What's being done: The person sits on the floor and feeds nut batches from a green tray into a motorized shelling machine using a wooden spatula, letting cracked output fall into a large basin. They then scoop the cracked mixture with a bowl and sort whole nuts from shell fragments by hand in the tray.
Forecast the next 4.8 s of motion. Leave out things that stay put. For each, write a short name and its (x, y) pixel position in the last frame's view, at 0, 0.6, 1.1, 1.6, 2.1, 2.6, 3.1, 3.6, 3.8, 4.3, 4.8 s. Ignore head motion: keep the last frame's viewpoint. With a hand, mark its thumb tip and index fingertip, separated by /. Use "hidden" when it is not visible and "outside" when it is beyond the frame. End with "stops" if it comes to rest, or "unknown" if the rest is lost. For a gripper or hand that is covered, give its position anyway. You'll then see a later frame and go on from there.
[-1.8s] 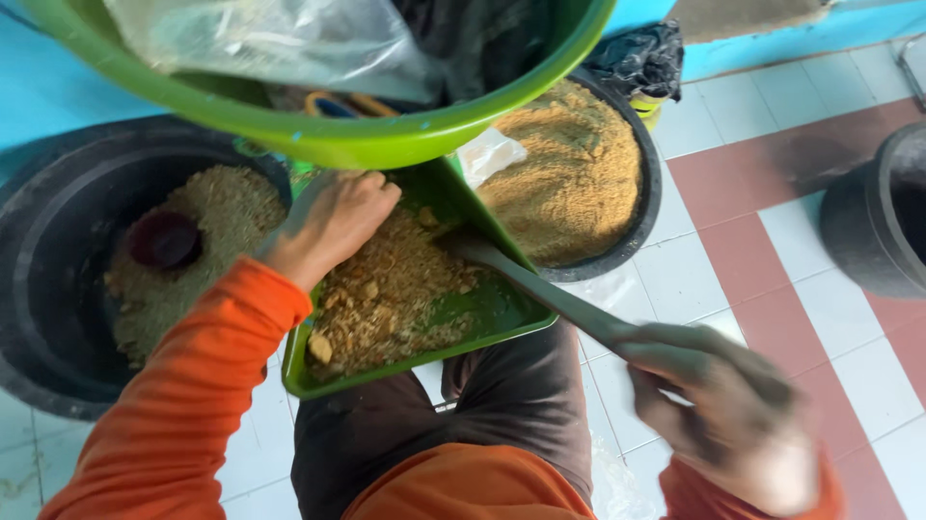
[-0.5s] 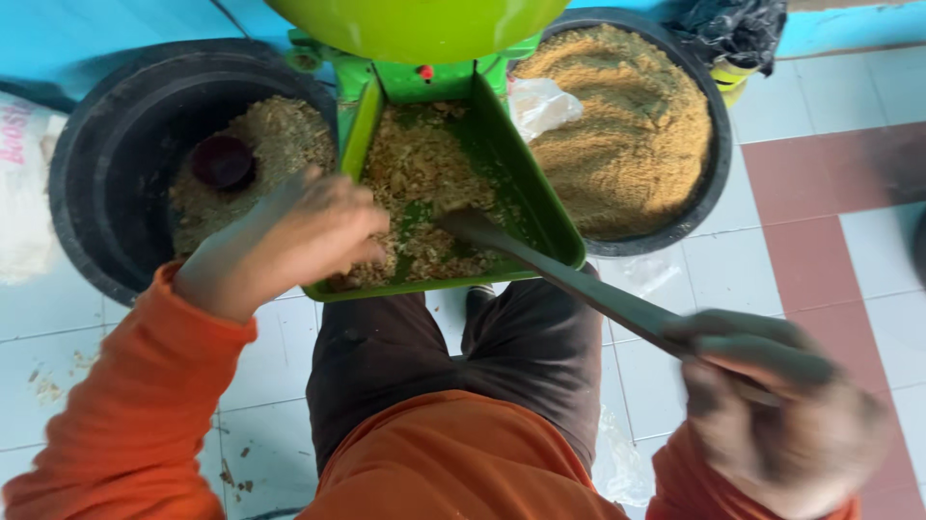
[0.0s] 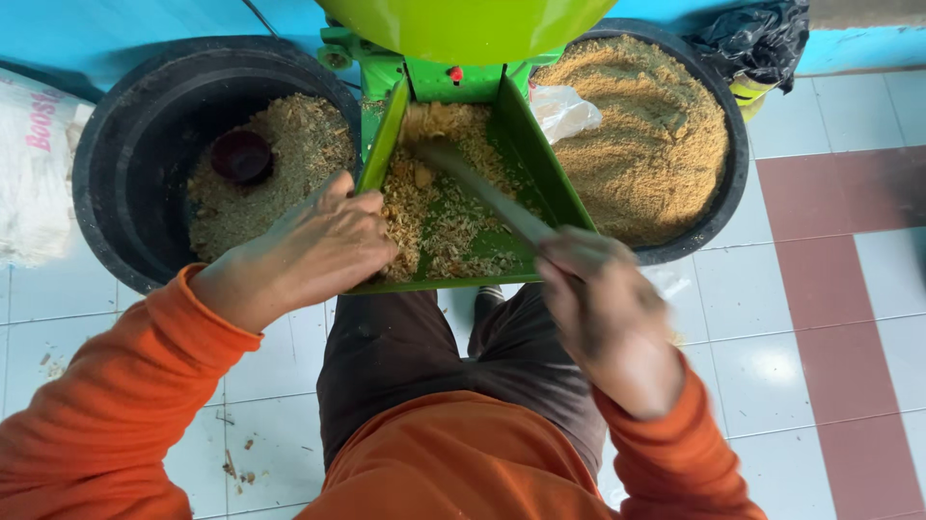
wooden spatula: (499, 204) (519, 187) (538, 200) (521, 185) (493, 209) (466, 196) (672, 306) (624, 223) (670, 237) (736, 290) (743, 293)
left hand: (374, 257)/(361, 267) (412, 162)/(407, 165) (408, 142)/(405, 156) (408, 160)/(404, 174) (386, 231)/(388, 234) (399, 235)/(391, 242) (444, 229)/(414, 229) (461, 235)/(383, 258) (523, 226)/(481, 257) (498, 270)/(552, 268) (517, 269)/(557, 257)
right hand: (548, 268)/(567, 250) (540, 251)/(553, 243) (569, 274)/(583, 268) (545, 241)/(552, 233) (525, 268)/(539, 265) (489, 256)/(495, 251) (780, 356)/(798, 332) (726, 281)/(739, 275) (812, 295)/(831, 285) (777, 401)/(789, 387) (770, 406)/(782, 385)

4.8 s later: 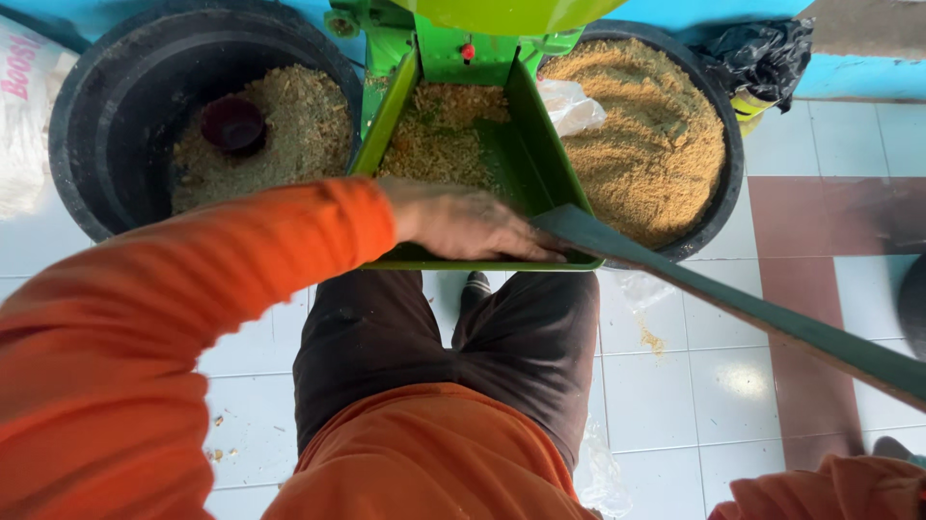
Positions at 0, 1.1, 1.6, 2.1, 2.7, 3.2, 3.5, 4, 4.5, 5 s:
wooden spatula: (731, 300) (474, 196) (465, 169) (525, 173) (529, 298) (504, 172) (488, 175) (508, 174) (548, 241) (467, 246)
left hand: (509, 260)/(550, 251) (405, 206)/(420, 186) (458, 230)/(448, 214) (471, 219)/(458, 208) (414, 183)/(429, 181) (424, 186)/(433, 179) (424, 186)/(435, 176) (427, 187)/(425, 186) (450, 209)/(463, 151) (478, 265)/(511, 238)
right hand: (748, 412)/(761, 393) (493, 245)/(502, 240) (484, 222)/(490, 216) (558, 228)/(565, 224) (606, 357)/(627, 340) (524, 214)/(532, 207) (511, 221)/(519, 214) (539, 222)/(547, 213) (616, 299)/(628, 303) (544, 323)/(584, 297)

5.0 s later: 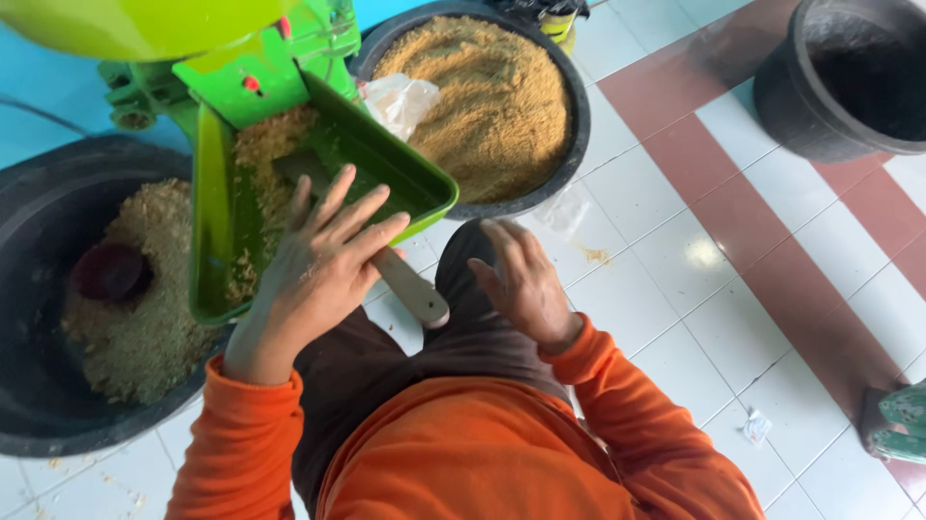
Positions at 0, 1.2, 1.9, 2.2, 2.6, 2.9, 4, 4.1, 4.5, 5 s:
wooden spatula: (370, 246) (369, 242) (400, 248) (390, 234) (354, 188) (399, 215) (341, 161) (355, 168) (323, 179) (356, 162)
left hand: (391, 257)/(404, 217) (401, 259)/(413, 213) (414, 262)/(423, 207) (416, 246)/(415, 188) (350, 238)/(322, 232) (341, 254)/(317, 297) (353, 237)/(345, 229) (345, 238)/(343, 229) (336, 241)/(344, 224) (334, 242)/(341, 224)
right hand: (483, 278)/(499, 236) (784, 432)/(809, 393) (467, 333)/(474, 281) (431, 304)/(436, 277) (411, 226)/(416, 213) (480, 229)/(497, 217) (393, 184)/(396, 172) (401, 188)/(406, 176) (374, 211)/(375, 202) (413, 192)/(416, 183)

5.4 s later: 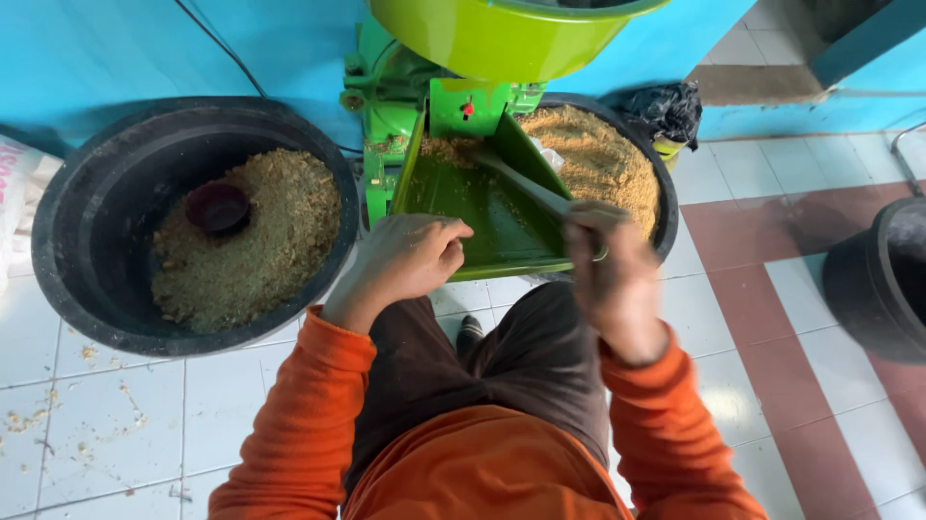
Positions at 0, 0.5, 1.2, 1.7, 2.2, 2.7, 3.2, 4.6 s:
wooden spatula: (537, 192) (536, 193) (520, 191) (532, 199) (539, 222) (610, 201) (587, 208) (552, 197)
left hand: (455, 247)/(465, 234) (454, 247)/(465, 236) (455, 247)/(467, 238) (457, 247)/(468, 238) (458, 247)/(466, 242) (489, 262)/(517, 264) (431, 168)/(429, 170) (463, 219)/(449, 221)
right hand: (573, 225)/(582, 214) (573, 228)/(580, 220) (553, 227)/(560, 220) (572, 231)/(579, 226) (577, 250)/(590, 246) (718, 233)/(731, 233) (639, 246)/(654, 237) (576, 229)/(587, 219)

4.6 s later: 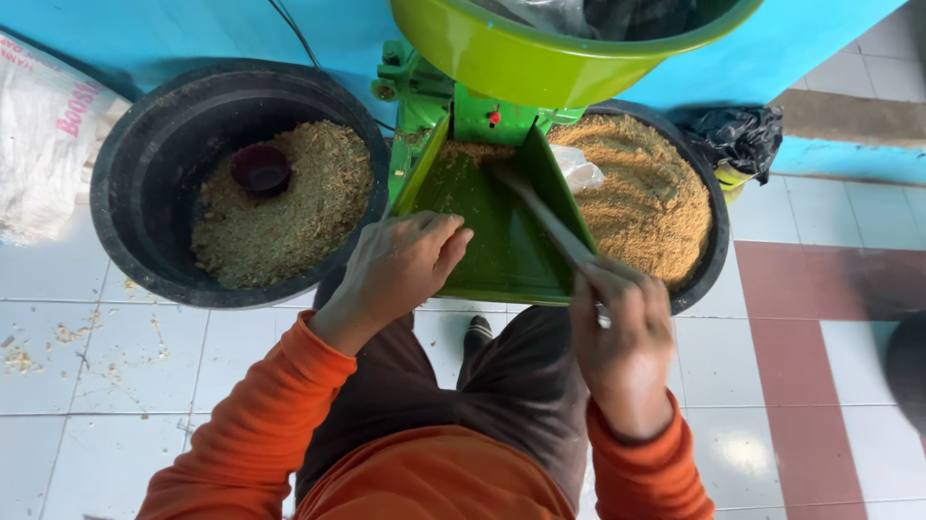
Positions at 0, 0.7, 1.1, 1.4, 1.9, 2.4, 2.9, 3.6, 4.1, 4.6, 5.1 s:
wooden spatula: (557, 230) (549, 227) (548, 228) (544, 212) (520, 213) (546, 210) (594, 226) (547, 202) (572, 231) (694, 298) (614, 244)
left hand: (465, 234)/(452, 232) (471, 230)/(449, 242) (470, 232)/(457, 235) (472, 227)/(458, 232) (469, 233)/(464, 234) (468, 236)/(461, 235) (460, 236)/(455, 235) (450, 230)/(444, 230) (438, 224)/(438, 222) (537, 198)/(552, 169) (568, 281)/(533, 256)
right hand: (578, 268)/(588, 261) (574, 272)/(584, 268) (585, 271)/(593, 272) (568, 258)/(573, 251) (551, 250)/(553, 244) (585, 253)/(589, 249) (690, 313)/(695, 321) (552, 235)/(558, 227) (615, 283)/(632, 280) (796, 364)/(806, 374) (654, 275)/(653, 278)

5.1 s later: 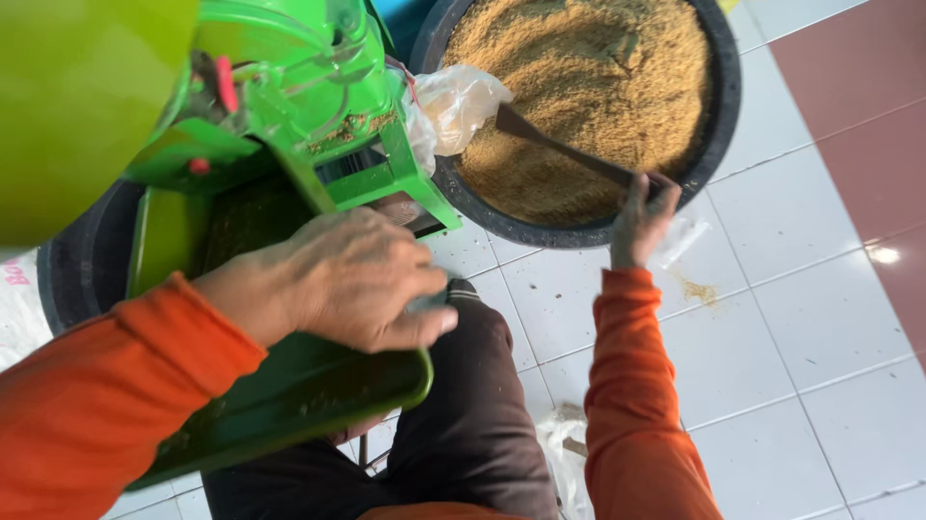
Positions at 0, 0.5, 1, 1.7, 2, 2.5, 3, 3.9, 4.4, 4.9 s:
wooden spatula: (582, 156) (548, 139) (505, 121) (603, 139) (574, 141) (574, 140) (554, 153) (567, 141) (574, 134) (588, 147)
left hand: (445, 326)/(404, 296) (435, 360)/(402, 313) (434, 366)/(413, 310) (416, 364)/(425, 301) (422, 367)/(422, 301) (425, 363)/(426, 293) stops
right hand: (644, 176)/(645, 178) (618, 143)/(613, 148) (565, 98)/(561, 106) (657, 135)/(663, 138) (627, 144)/(633, 147) (643, 134)/(644, 140) (622, 144)/(623, 148) (461, 104)/(460, 104) (640, 126)/(640, 132) (655, 150)/(658, 156)

